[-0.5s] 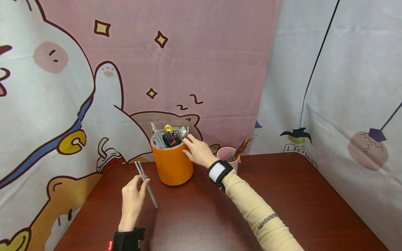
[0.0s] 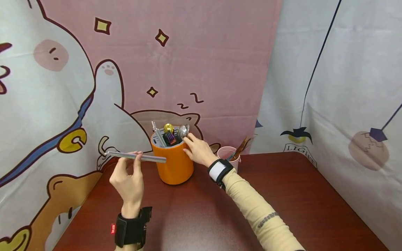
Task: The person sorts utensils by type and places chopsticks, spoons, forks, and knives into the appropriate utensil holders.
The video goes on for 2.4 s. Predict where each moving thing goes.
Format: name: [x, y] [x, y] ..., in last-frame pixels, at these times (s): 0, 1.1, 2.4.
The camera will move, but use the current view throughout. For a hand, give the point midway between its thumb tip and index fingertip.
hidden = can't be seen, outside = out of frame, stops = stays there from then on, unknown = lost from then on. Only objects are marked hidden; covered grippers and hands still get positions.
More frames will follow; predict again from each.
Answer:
silver metal chopsticks: [136, 157] [166, 128] [166, 128]
left hand: [136, 154] [158, 134] [163, 145]

